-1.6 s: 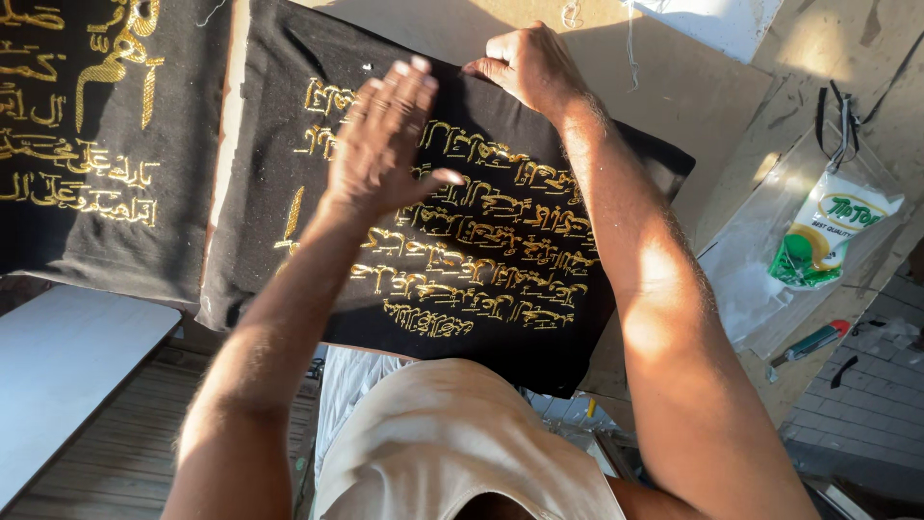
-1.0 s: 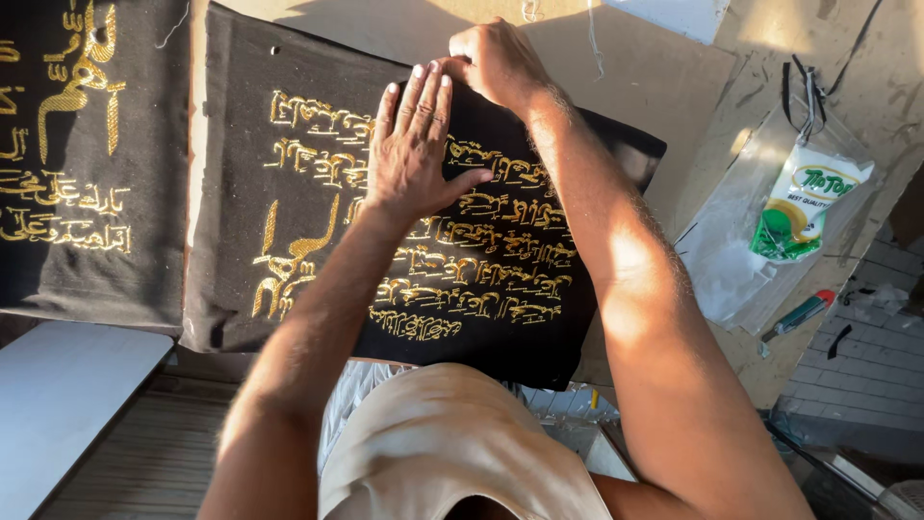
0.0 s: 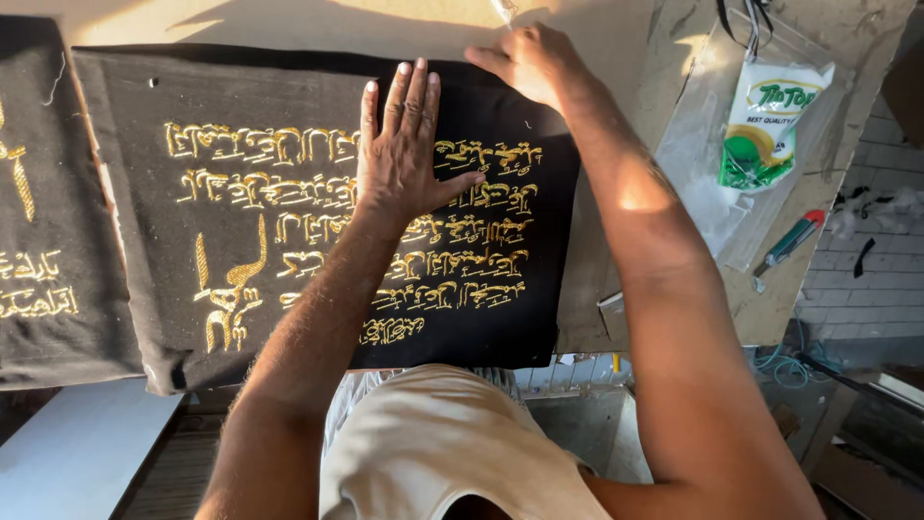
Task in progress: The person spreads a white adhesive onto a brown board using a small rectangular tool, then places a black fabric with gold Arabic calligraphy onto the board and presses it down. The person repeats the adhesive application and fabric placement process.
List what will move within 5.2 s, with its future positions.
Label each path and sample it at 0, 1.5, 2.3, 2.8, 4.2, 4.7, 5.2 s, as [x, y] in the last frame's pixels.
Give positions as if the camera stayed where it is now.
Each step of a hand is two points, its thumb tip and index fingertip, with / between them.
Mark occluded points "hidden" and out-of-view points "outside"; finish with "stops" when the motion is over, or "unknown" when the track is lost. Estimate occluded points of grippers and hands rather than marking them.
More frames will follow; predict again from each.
black calligraphy fabric mounted on a board: [339, 217] [352, 224] [342, 225] [344, 238] [344, 239] [347, 238] [362, 280]
left hand: [484, 179]/[427, 74] [391, 174]/[322, 76] [190, 374]/[110, 340] [174, 378]/[173, 373] [175, 383]/[165, 374] [173, 376]/[143, 373] [164, 415]/[100, 445]
right hand: [457, 55]/[496, 65] [486, 123]/[564, 77] [494, 120]/[563, 79] [222, 369]/[202, 293] [114, 335]/[112, 221] [486, 309]/[556, 280] [547, 360]/[571, 324]

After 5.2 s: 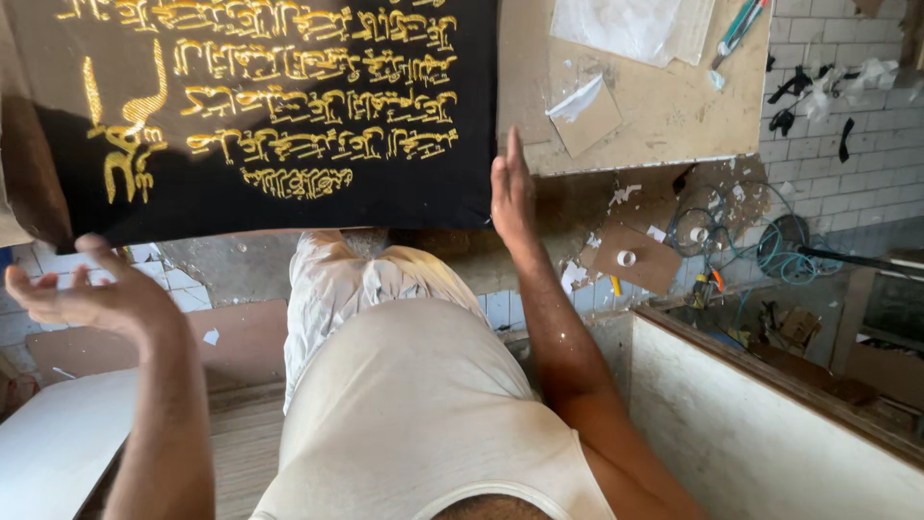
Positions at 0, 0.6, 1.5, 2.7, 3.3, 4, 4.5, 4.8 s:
black calligraphy fabric mounted on a board: [274, 79] [304, 113] [292, 84] outside outside hidden hidden hidden
brown board: hidden hidden hidden [267, 37] [267, 37] [317, 9] [340, 21] [342, 22]
small rectangular glue spreader: [583, 116] [583, 116] [583, 116] [583, 116] [583, 116] [589, 114] [697, 27] outside
left hand: [78, 250]/outside [455, 233]/[476, 215] [255, 221]/[274, 224] outside outside outside outside [365, 33]/[336, 27]
right hand: [496, 156]/[517, 124] [489, 191]/[489, 198] [497, 229]/[504, 203] [518, 223]/[520, 214] [512, 231]/[516, 230] [566, 150]/[630, 112] [705, 45]/[715, 37] outside

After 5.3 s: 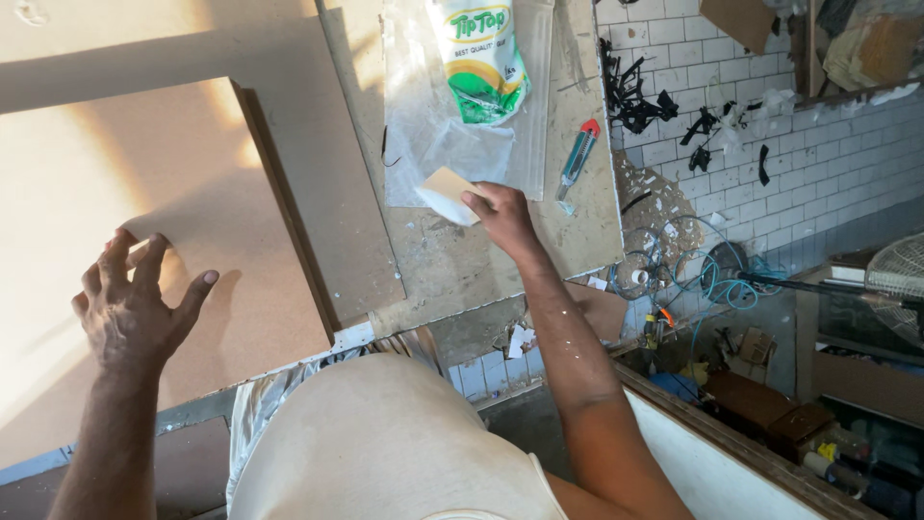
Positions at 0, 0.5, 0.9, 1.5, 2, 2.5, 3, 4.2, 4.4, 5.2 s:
brown board: [130, 246] [76, 252] [29, 274] [11, 307] [29, 319] outside [73, 323] [96, 329] [90, 326] [93, 315]
small rectangular glue spreader: [449, 195] [349, 317] [140, 366] outside outside outside [314, 460] [28, 494] outside [350, 384]
left hand: [207, 285]/[157, 253] outside outside outside outside outside [156, 464]/[190, 454] outside outside outside
right hand: [465, 195]/[462, 187] [349, 346]/[355, 318] [162, 401]/[144, 382] outside outside outside/[247, 516] [313, 485]/[321, 461] outside outside [356, 407]/[366, 383]

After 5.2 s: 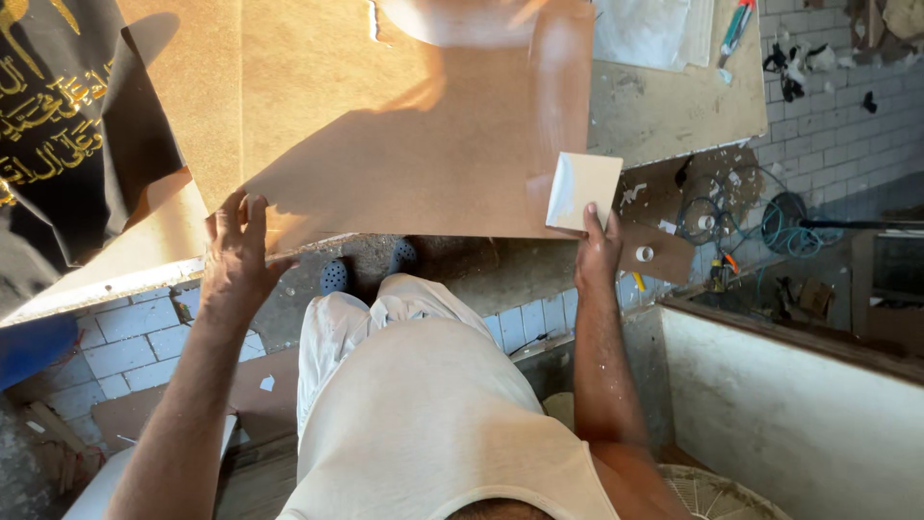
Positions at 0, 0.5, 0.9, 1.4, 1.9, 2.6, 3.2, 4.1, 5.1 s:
brown board: [411, 101] [349, 88] [340, 92] [336, 101] [345, 123] [337, 110] [329, 93] [343, 88] [345, 102]
small rectangular glue spreader: [583, 192] [529, 130] [528, 122] [535, 146] [328, 181] [435, 97] [424, 66] [257, 227] [319, 173]
left hand: [294, 266]/[258, 195] [275, 261]/[205, 218] [216, 209]/[168, 191] [187, 156]/[179, 154] [197, 157]/[186, 155] stops
right hand: [593, 208]/[590, 197] [545, 142]/[541, 128] [539, 152]/[541, 141] [532, 183]/[535, 165] [326, 229]/[318, 212] [427, 142]/[427, 143] [421, 125]/[425, 100] [319, 219]/[296, 206] [338, 215]/[332, 206]

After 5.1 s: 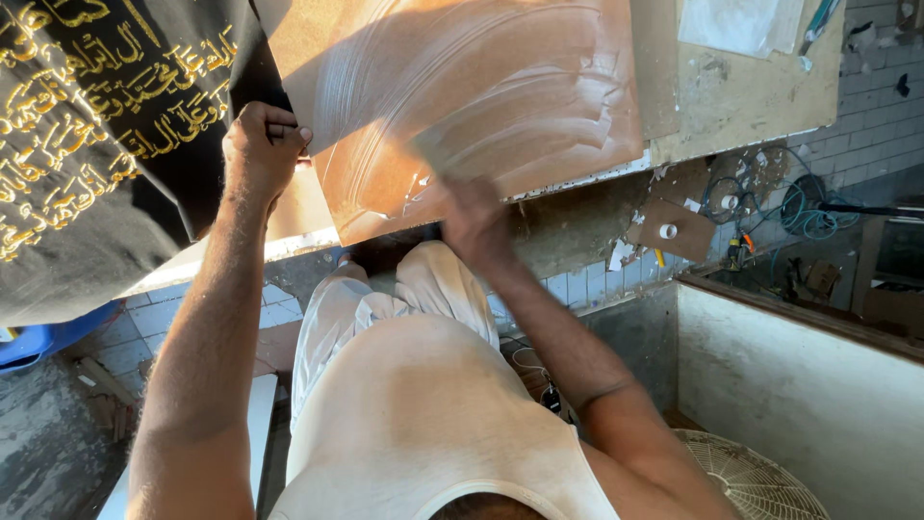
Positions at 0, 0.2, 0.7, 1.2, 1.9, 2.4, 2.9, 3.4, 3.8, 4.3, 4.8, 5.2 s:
brown board: [455, 79] [451, 89] [453, 85] [445, 57] [565, 100] [566, 108] [570, 120] [572, 136] [593, 143] [577, 83] [513, 75] [510, 86]
small rectangular glue spreader: [437, 156] [360, 226] [444, 211] [608, 217] [698, 204] [594, 200] [594, 204] [451, 265] [620, 278] [668, 188] [632, 138] [658, 142]
left hand: [306, 131]/[294, 126] [306, 130]/[291, 120] [304, 110]/[294, 113] [292, 99]/[284, 107] [534, 223]/[541, 232] [458, 193]/[451, 139] [455, 194]/[449, 146] [444, 173]/[454, 146] [512, 270]/[522, 237] [421, 254]/[388, 181] [393, 237]/[362, 183] [392, 238]/[357, 182]
right hand: [453, 199]/[449, 189] [396, 248]/[383, 229] [464, 246]/[466, 243] [621, 240]/[613, 232] [715, 225]/[703, 215] [609, 228]/[612, 208] [592, 243]/[597, 227] [488, 286]/[487, 271] [631, 299]/[624, 286] [688, 204]/[678, 194] [646, 170]/[645, 153] [665, 177]/[666, 167]

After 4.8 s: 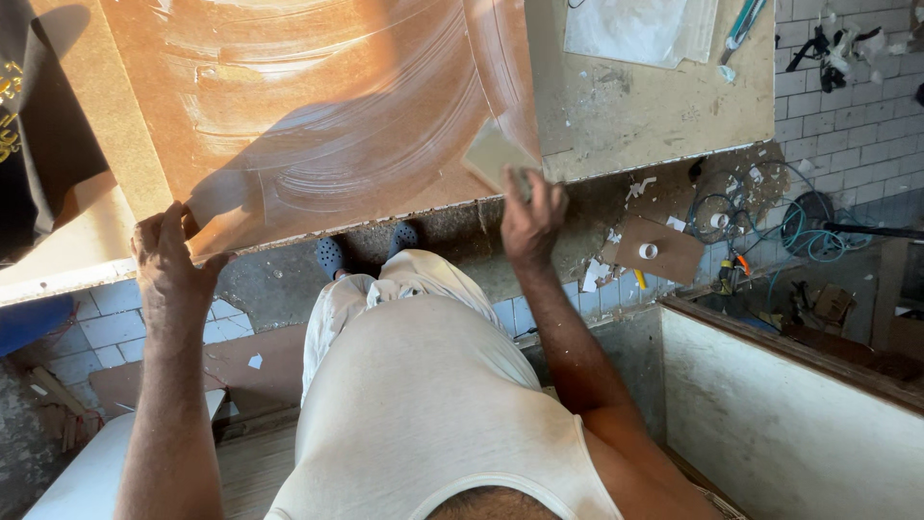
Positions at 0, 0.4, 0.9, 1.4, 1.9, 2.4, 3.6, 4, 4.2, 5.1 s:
black fabric with gold calligraphy: [29, 130] [29, 130] [29, 130] [29, 130] [29, 130] [29, 130] [29, 130] outside outside [274, 321]
brown board: [332, 94] [334, 106] [337, 105] [333, 104] [333, 96] [290, 82] [284, 69] stops
small rectangular glue spreader: [500, 157] [523, 163] [438, 169] [426, 189] [587, 145] stops
left hand: [231, 259]/[176, 205] [231, 260]/[174, 204] [233, 258]/[180, 211] [229, 256]/[175, 212] [225, 256]/[177, 224] [214, 251]/[146, 230] [69, 233]/[14, 213] outside [21, 305]/[6, 293] [192, 352]/[197, 321]
right hand: [508, 192]/[504, 174] [523, 200]/[524, 189] [464, 196]/[457, 193] [468, 202]/[464, 197] [524, 201]/[554, 177] [496, 185]/[508, 159] [464, 261]/[493, 250] [250, 188]/[254, 164] [50, 151]/[101, 117] [426, 389]/[417, 386]

